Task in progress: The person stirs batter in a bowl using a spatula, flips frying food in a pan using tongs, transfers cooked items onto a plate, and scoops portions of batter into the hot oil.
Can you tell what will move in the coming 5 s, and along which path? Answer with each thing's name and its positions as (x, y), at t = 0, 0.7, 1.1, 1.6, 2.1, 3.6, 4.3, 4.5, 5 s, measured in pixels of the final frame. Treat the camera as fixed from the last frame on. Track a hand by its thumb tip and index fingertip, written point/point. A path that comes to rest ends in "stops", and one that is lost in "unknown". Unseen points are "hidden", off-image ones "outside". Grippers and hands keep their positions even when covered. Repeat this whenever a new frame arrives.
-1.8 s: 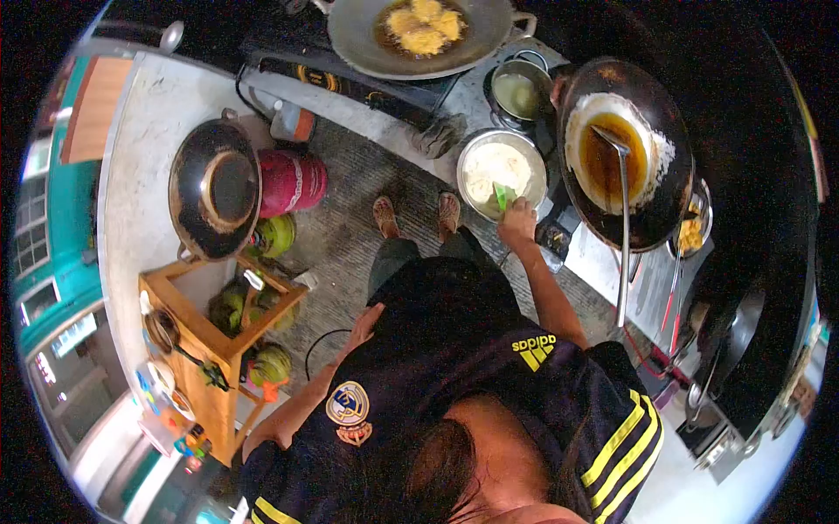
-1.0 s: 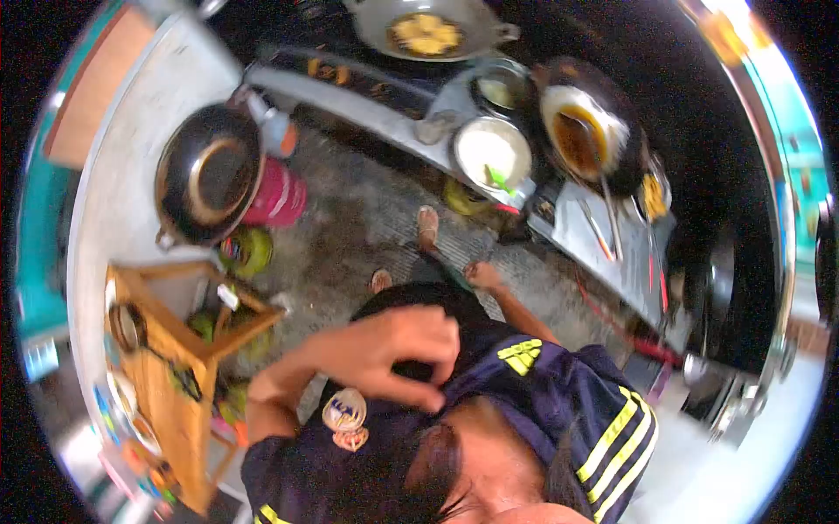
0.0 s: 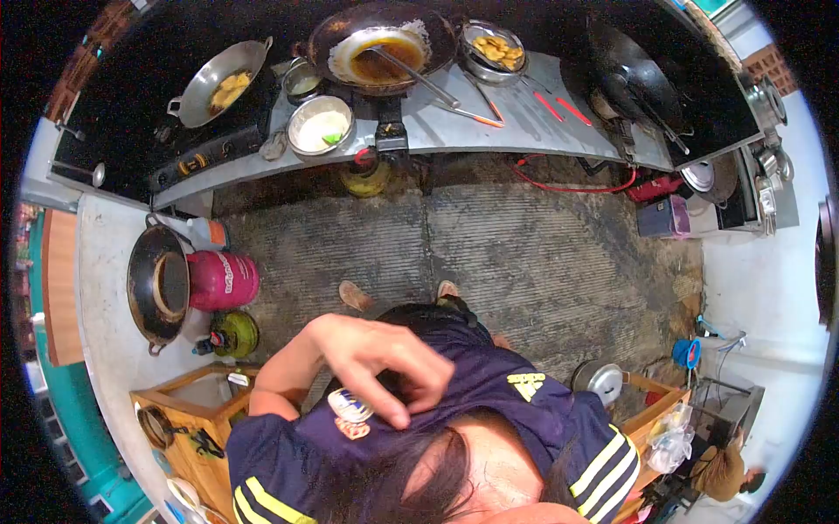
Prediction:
left hand: (400, 430)/(402, 407) (525, 289)/(534, 259) (459, 237)/(488, 238) (556, 116)/(568, 104) (592, 46)/(586, 62) (151, 289)/(144, 252) (166, 313)/(143, 260) (187, 340)/(161, 269) (161, 285)/(158, 231)
right hand: (482, 338)/(481, 329) (516, 241)/(467, 235) (464, 293)/(462, 258) (521, 314)/(526, 309) (439, 286)/(444, 284) (299, 233)/(302, 231) (313, 237)/(317, 233) stops

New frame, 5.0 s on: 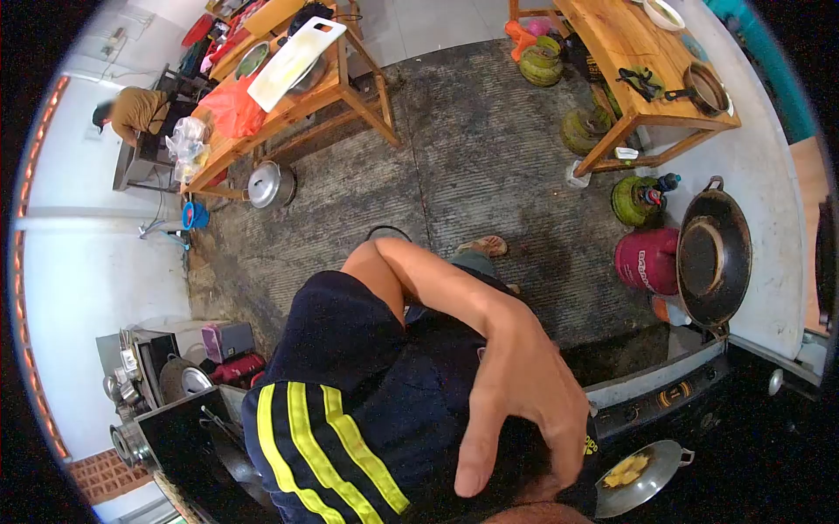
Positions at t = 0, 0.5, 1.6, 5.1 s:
left hand: (443, 492)/(513, 498) (451, 484)/(519, 506) (572, 399)/(540, 431) unknown
right hand: (543, 331)/(540, 335) (545, 332)/(542, 336) (500, 337)/(497, 341) unknown

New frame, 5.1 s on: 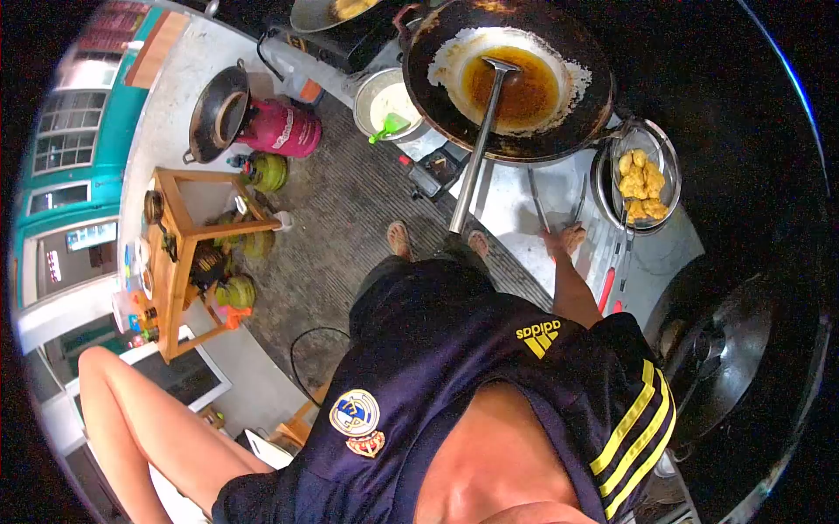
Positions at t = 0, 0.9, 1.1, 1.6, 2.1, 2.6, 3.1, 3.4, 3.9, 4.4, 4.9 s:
metal tongs with red grips: hidden (540, 269) (553, 267) (381, 18) outside outside outside outside outside outside outside
round golden fritter: hidden hidden hidden hidden (335, 1) (335, 1) (335, 1) (335, 1) (320, 0) outside (287, 4)

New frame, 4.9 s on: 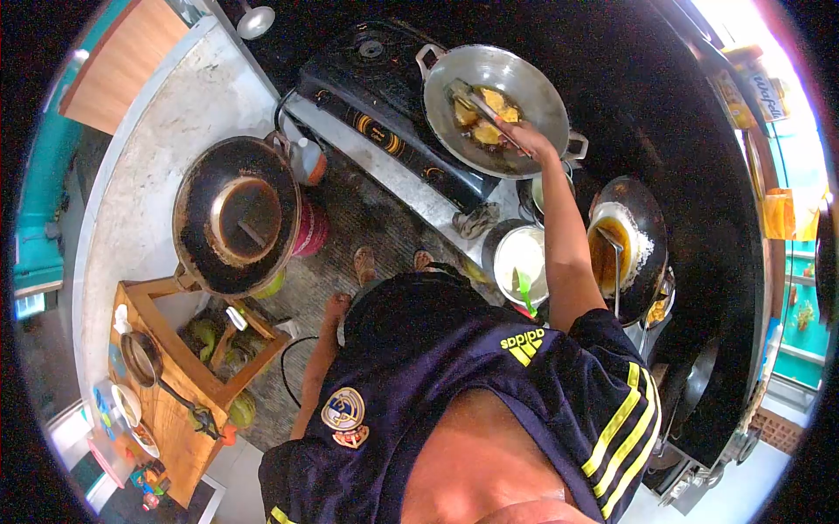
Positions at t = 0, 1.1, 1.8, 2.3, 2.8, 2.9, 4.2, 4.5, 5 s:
metal tongs with red grips: (488, 114) (517, 122) (514, 111) (494, 95) (485, 97) (484, 99) (529, 133) (525, 145) (521, 134)
golden fritter: (493, 100) (493, 100) (493, 100) (460, 86) (462, 98) (463, 95) (471, 109) stops
right hand: (494, 116)/(499, 135) (528, 119)/(518, 131) (521, 125)/(527, 141) (500, 106)/(516, 110) (490, 107)/(510, 105) (489, 108)/(509, 107) (540, 140)/(549, 140) (543, 154)/(553, 162) (532, 144)/(542, 158)

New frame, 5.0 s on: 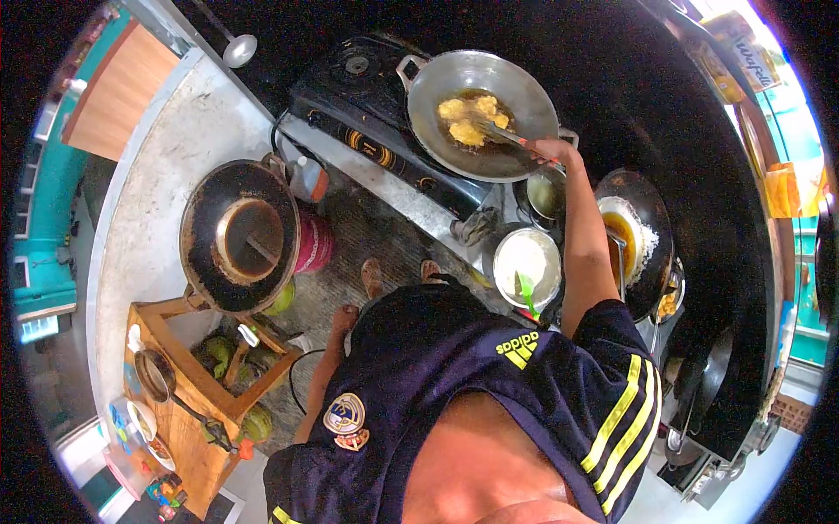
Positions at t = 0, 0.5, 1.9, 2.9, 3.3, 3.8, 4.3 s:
metal tongs with red grips: (509, 136) (512, 142) (526, 152) (539, 122) (540, 116) (548, 119) (538, 120)
left hand: (358, 308)/(353, 309) (360, 308)/(357, 311) (363, 305)/(359, 307) (362, 317)/(361, 320) (369, 317)/(367, 320) stops
right hand: (520, 144)/(532, 158) (539, 162)/(539, 147) (545, 173)/(549, 159) (567, 132)/(558, 111) (570, 121)/(557, 104) (579, 124)/(568, 109) (566, 128)/(559, 111)

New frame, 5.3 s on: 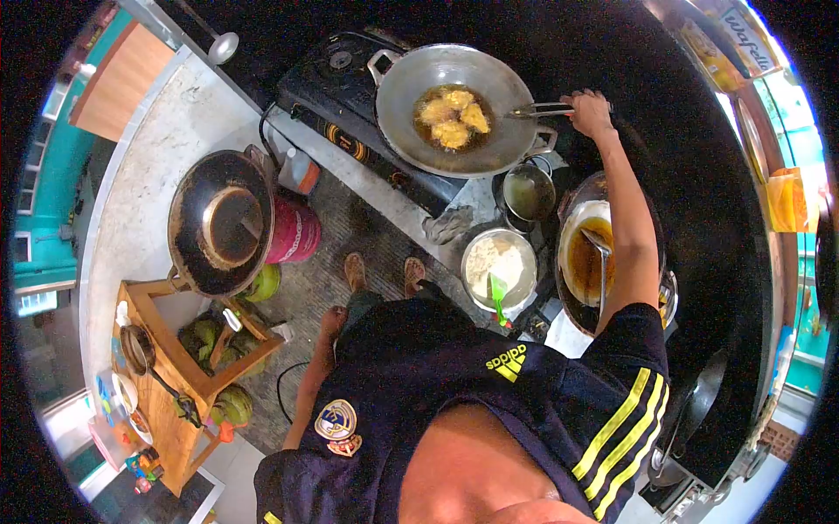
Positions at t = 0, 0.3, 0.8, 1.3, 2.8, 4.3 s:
metal tongs with red grips: (540, 110) (534, 113) (524, 141) (511, 137) (656, 329) (498, 131)
left hand: (346, 307)/(343, 309) (352, 294)/(348, 293) (333, 288)/(331, 291) (319, 303)/(320, 300) (374, 331)/(370, 329) (330, 273)/(329, 271)
right hand: (576, 114)/(564, 99) (567, 118)/(562, 106) (549, 141)/(544, 131) (540, 142)/(535, 130) (653, 351)/(656, 352) (519, 150)/(522, 130)

